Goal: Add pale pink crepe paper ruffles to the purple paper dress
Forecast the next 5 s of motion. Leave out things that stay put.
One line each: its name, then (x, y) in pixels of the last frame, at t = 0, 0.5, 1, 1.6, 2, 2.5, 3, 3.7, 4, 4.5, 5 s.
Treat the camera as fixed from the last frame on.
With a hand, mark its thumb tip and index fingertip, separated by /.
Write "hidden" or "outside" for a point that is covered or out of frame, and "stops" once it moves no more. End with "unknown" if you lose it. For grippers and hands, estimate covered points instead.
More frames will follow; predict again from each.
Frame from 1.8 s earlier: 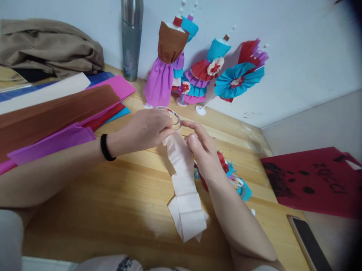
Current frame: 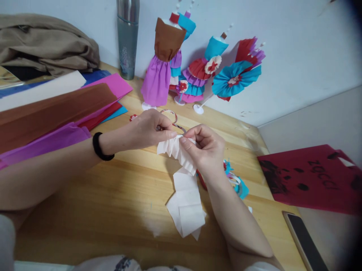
left hand: (173, 134)/(162, 142) (175, 133)/(157, 141) (169, 136)/(156, 144) (175, 133)/(156, 136) (171, 133)/(156, 142) (170, 134)/(157, 142) (172, 135)/(159, 143) (174, 138)/(159, 144) (179, 135)/(162, 146) (171, 135)/(159, 141) unknown
right hand: (179, 138)/(184, 141) (178, 141)/(178, 143) (172, 141)/(171, 138) (179, 137)/(184, 141) (177, 140)/(177, 142) (176, 139)/(177, 142) (178, 139)/(179, 141) (177, 139)/(175, 138) (177, 139)/(174, 141) (172, 142)/(174, 127) (170, 146)/(172, 119)

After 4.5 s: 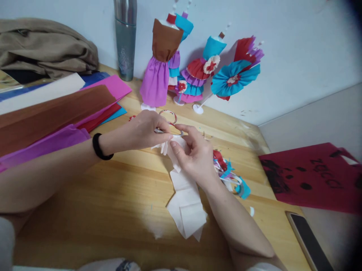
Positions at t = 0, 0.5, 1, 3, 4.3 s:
thin ring of double-sided tape: (171, 130) (168, 126) (166, 121) (171, 131) (169, 126)
right hand: (172, 143)/(173, 128) (170, 147)/(171, 119) (172, 145)/(179, 117) (178, 140)/(176, 143) (176, 139)/(177, 142)

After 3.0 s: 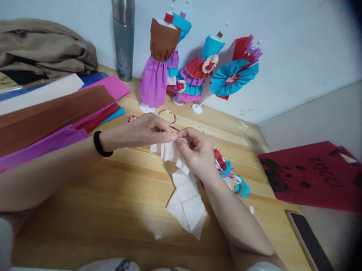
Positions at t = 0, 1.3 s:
left hand: (172, 136)/(163, 142) (168, 133)/(153, 137)

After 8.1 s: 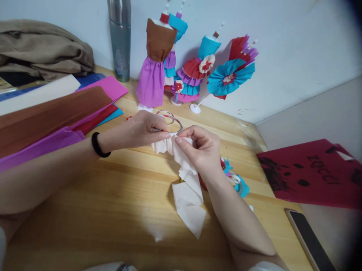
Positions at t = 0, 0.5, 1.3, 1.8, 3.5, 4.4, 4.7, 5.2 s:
right hand: (174, 138)/(176, 141) (177, 136)/(182, 140) (176, 139)/(181, 143) (178, 137)/(183, 139) (178, 139)/(176, 142) (178, 137)/(180, 139) (187, 133)/(181, 126) (182, 137)/(180, 139)

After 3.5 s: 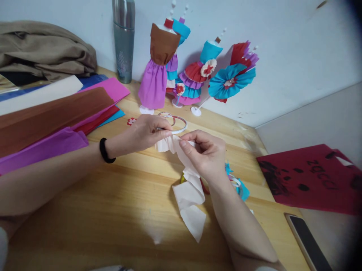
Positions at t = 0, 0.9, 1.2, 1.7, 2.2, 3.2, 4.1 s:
right hand: (180, 142)/(178, 145) (180, 140)/(182, 141) (189, 136)/(183, 129) (184, 140)/(182, 141) (184, 139)/(183, 140) (184, 136)/(189, 139) (176, 141)/(176, 141)

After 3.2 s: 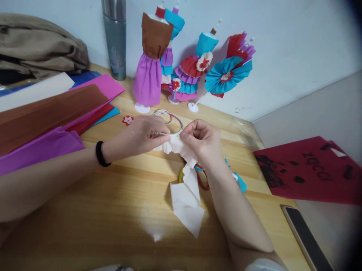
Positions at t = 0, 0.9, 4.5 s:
left hand: (171, 135)/(163, 143) (167, 130)/(164, 136) (165, 130)/(161, 137)
right hand: (179, 133)/(185, 136) (171, 139)/(172, 138) (178, 126)/(174, 134)

